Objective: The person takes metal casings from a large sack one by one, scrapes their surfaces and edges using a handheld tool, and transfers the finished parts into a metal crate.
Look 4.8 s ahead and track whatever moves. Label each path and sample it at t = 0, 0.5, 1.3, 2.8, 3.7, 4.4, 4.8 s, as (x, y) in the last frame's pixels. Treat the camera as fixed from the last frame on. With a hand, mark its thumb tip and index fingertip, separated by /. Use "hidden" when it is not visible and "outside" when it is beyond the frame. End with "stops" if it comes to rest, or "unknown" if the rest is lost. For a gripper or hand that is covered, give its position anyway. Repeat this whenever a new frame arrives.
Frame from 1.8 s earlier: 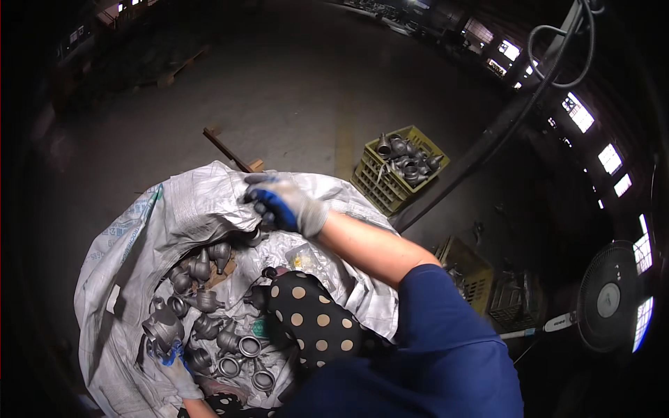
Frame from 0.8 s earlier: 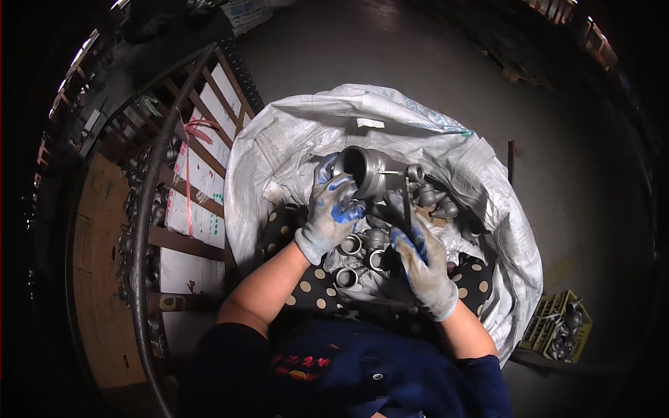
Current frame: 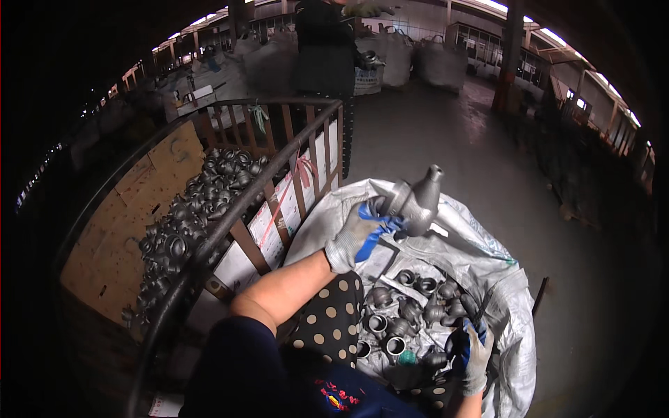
gray metal casing: (417, 206) (282, 110) (236, 150) hidden hidden hidden hidden
gray metal casing: hidden hidden hidden (456, 274) (449, 268) (443, 280) (354, 164)
pointed flat metal scraper: (482, 316) (501, 316) (526, 315) hidden hidden hidden (436, 276)
left hand: (385, 206)/(393, 201) (263, 107)/(276, 102) (222, 140)/(226, 143) (441, 256)/(447, 250) (436, 250)/(439, 243) (435, 259)/(437, 255) (341, 141)/(343, 137)
right hand: (464, 327)/(466, 312) (466, 338)/(463, 324) (537, 264)/(531, 258) (479, 291)/(473, 290) (474, 288)/(467, 292) (469, 293)/(458, 294) (448, 290)/(439, 278)

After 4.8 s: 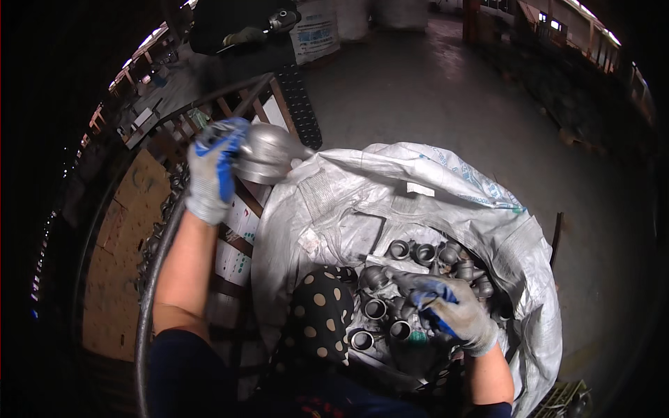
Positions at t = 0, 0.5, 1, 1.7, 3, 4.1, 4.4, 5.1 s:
gray metal casing: (266, 154) (157, 217) (177, 211) hidden hidden hidden hidden hidden
gray metal casing: hidden hidden hidden hidden (415, 305) (455, 270) (433, 256) (427, 222)
pointed flat metal scraper: (408, 280) hidden hidden (477, 278) (456, 280) (506, 250) (483, 238) (471, 258)
left hand: (238, 132)/(242, 125) (145, 201)/(140, 205) (177, 197)/(167, 197) (251, 156)/(258, 140) (414, 299)/(413, 303) (435, 232)/(444, 232) (418, 228)/(438, 234) (412, 208)/(423, 202)
right hand: (426, 299)/(413, 281) outside/(364, 401) (330, 406)/(326, 333) (468, 292)/(464, 294) (447, 298)/(447, 288) (480, 257)/(471, 250) (466, 250)/(463, 237) (437, 264)/(446, 245)

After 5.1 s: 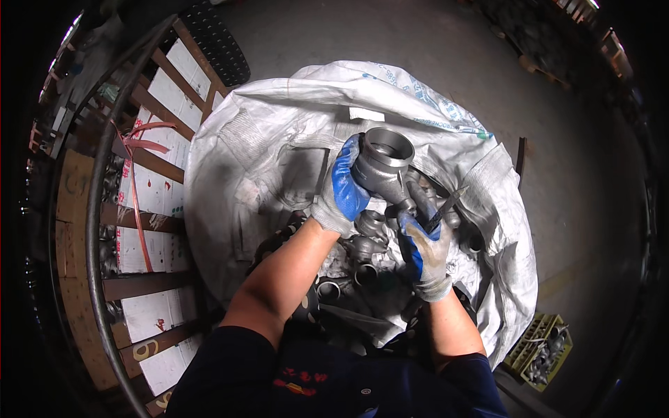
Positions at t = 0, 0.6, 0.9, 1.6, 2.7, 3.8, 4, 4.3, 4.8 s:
gray metal casing: (383, 165) (393, 168) (393, 167) (388, 178) (367, 157) (390, 175) (393, 174) (379, 164) (386, 174)
pointed flat metal scraper: (444, 209) (453, 206) (452, 201) (439, 199) (423, 122) (450, 170) (463, 190) (449, 177) (416, 191)
left hand: (360, 149)/(375, 137) (363, 142)/(369, 132) (365, 141)/(369, 129) (356, 144)/(382, 137) (324, 129)/(341, 124) (390, 181)/(400, 172) (398, 190)/(406, 177) (374, 184)/(382, 172) (378, 206)/(389, 183)
right hand: (402, 219)/(410, 191) (422, 213)/(423, 189) (423, 216)/(420, 195) (425, 215)/(417, 208) (347, 141)/(346, 138) (440, 181)/(439, 155) (453, 213)/(463, 179) (444, 197)/(446, 172) (426, 217)/(426, 190)

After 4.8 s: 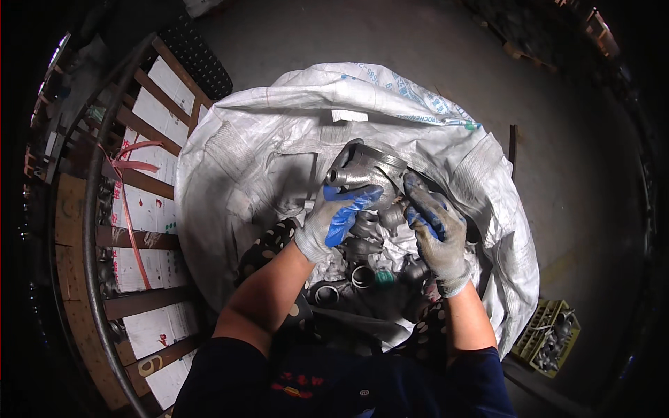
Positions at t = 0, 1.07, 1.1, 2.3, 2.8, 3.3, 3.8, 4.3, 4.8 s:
gray metal casing: (370, 177) (360, 176) (361, 176) (359, 179) (356, 177) stops
pointed flat metal scraper: (402, 192) (399, 183) (398, 181) (395, 185) (390, 183) (409, 188) (394, 184) (385, 184) (387, 196)
left hand: (365, 210)/(374, 186) (360, 201)/(360, 166) (359, 201)/(360, 167) (365, 196)/(361, 160) (349, 184)/(354, 158) (356, 197)/(359, 165) (357, 197)/(362, 173) (356, 200)/(360, 175) (351, 197)/(363, 183)
right hand: (415, 218)/(413, 190) (413, 213)/(413, 191) (413, 213)/(412, 191) (409, 224)/(405, 193) (419, 214)/(408, 193) (428, 211)/(418, 196) (410, 215)/(408, 191) (407, 220)/(403, 192) (403, 222)/(400, 197)

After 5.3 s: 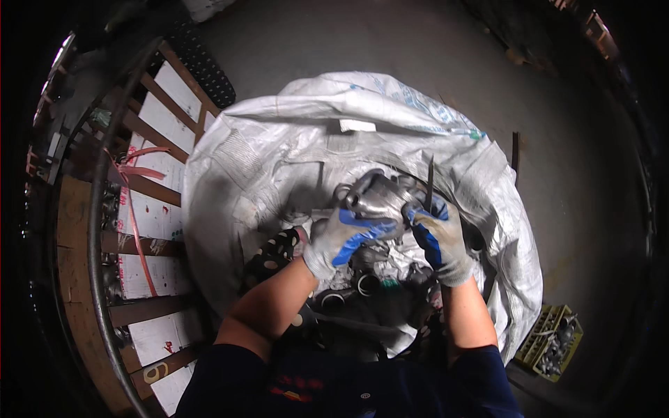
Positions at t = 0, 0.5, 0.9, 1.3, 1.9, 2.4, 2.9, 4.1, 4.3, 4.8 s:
gray metal casing: (380, 205) (387, 204) (380, 199) (366, 198) (375, 191) (384, 186) (377, 192) (387, 192) (391, 184) (386, 195)
pointed flat metal scraper: (430, 186) (429, 187) (424, 181) (451, 186) (447, 205) (442, 193) hidden hidden (458, 192) (456, 195)
left hand: (381, 229)/(384, 195) (392, 222)/(381, 176) (370, 201)/(383, 175) (368, 209)/(378, 187) (388, 196)/(389, 196) (369, 194)/(387, 181) (349, 180)/(355, 162) (299, 78)/(276, 18) (360, 176)/(355, 143) (365, 188)/(375, 163)
right hand: (411, 209)/(408, 201) (413, 207)/(411, 198) (404, 200)/(399, 177) (408, 211)/(399, 191) (423, 216)/(415, 192) (426, 218)/(430, 193) (427, 207)/(423, 204) (424, 223)/(422, 200) (429, 204)/(426, 200) (428, 209)/(428, 204)

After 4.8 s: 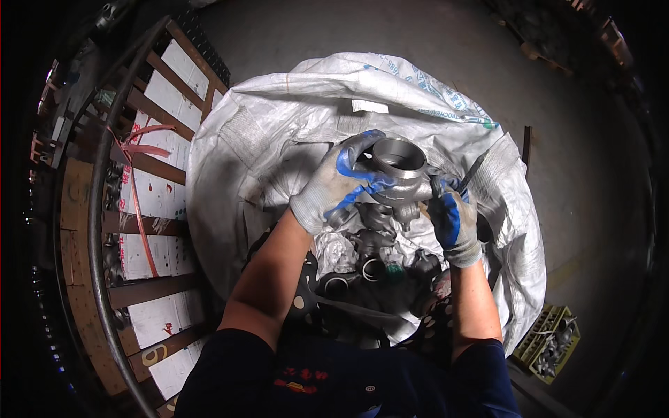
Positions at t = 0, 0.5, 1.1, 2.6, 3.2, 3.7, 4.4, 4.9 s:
gray metal casing: (396, 171) (395, 173) (392, 165) (333, 172) (82, 244) hidden hidden hidden
pointed flat metal scraper: (468, 177) (465, 180) (468, 174) (437, 175) (439, 201) (516, 296) hidden hidden
left hand: (374, 163)/(385, 138) (358, 144)/(373, 140) (351, 145)/(361, 138) (287, 146)/(295, 128) (64, 237)/(65, 245) (110, 162)/(124, 109) (346, 233)/(347, 233) (343, 263)/(346, 258)
right hand: (439, 190)/(439, 184) (443, 194)/(435, 187) (435, 197)/(432, 183) (426, 196)/(417, 183) (437, 212)/(431, 197) (508, 316)/(514, 295) (421, 411)/(426, 407) (442, 343)/(447, 335)

